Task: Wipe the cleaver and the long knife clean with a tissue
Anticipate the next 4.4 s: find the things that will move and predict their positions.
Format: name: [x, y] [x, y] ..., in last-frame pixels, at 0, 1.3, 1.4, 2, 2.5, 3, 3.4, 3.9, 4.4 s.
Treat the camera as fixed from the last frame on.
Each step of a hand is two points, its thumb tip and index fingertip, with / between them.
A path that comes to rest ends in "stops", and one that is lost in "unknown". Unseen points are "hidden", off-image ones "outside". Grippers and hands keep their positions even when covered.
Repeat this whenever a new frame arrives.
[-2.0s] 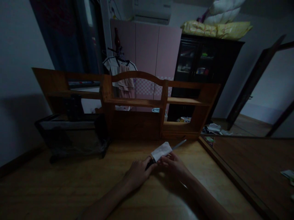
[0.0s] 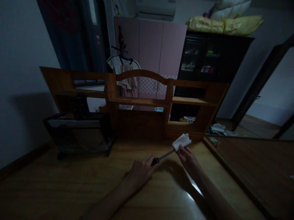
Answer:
white tissue: hidden [192, 139] [185, 141] [176, 147] [182, 142] [167, 153] [178, 145] [172, 148] [169, 153]
left hand: [160, 165]/[156, 161] [155, 167]/[156, 162] [153, 166]/[156, 161] [152, 166]/[156, 161] [155, 167]/[159, 164] stops

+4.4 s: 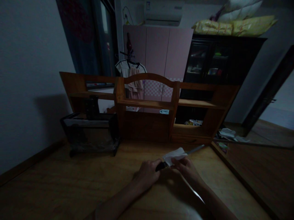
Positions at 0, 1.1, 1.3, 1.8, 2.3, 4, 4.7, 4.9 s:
white tissue: [175, 156] [191, 148] [185, 148] [172, 156] [173, 156] [196, 143] [176, 155] [183, 149]
right hand: [174, 160]/[173, 160] [187, 158]/[186, 151] [182, 154]/[181, 154] [172, 162]/[170, 161] [171, 162]/[170, 161] [197, 147]/[197, 149] [175, 159]/[172, 161] [183, 153]/[181, 155]

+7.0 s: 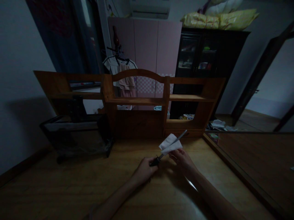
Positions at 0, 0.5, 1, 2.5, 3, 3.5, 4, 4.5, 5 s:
long knife with black handle: [167, 149] [167, 149] [167, 149] [174, 155] [170, 152] stops
white tissue: [170, 144] [168, 148] [170, 149] hidden [169, 150] [169, 148] [183, 138] [168, 148] [167, 149]
right hand: [172, 149]/[171, 151] [167, 159]/[166, 156] [169, 155]/[167, 149] unknown

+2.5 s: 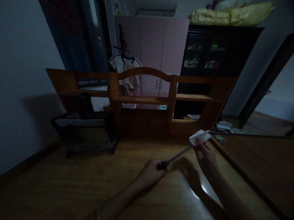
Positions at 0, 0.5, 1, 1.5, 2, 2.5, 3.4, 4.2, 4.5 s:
long knife with black handle: [179, 155] [175, 152] stops
white tissue: hidden [175, 149] [175, 148] [190, 139] [174, 148] [173, 149] [189, 141] [173, 150] [173, 149]

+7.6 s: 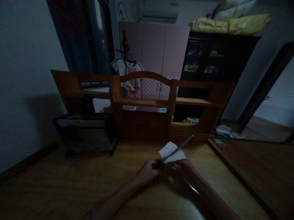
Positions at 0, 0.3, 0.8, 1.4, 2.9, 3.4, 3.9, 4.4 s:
white tissue: [172, 153] [172, 152] [171, 152] [170, 153] [171, 152] [177, 148] [188, 144] [189, 144]
right hand: [172, 164]/[170, 164] [174, 156]/[173, 157] unknown

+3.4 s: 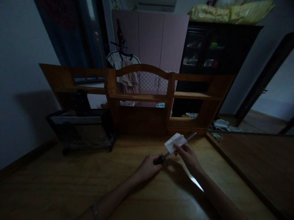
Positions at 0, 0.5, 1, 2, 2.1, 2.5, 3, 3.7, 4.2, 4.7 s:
white tissue: [175, 142] [187, 138] [187, 138] [189, 138] [192, 136] [191, 136] [167, 150] [180, 141] [193, 140] [208, 138]
right hand: [176, 145]/[176, 146] [188, 139]/[187, 142] unknown

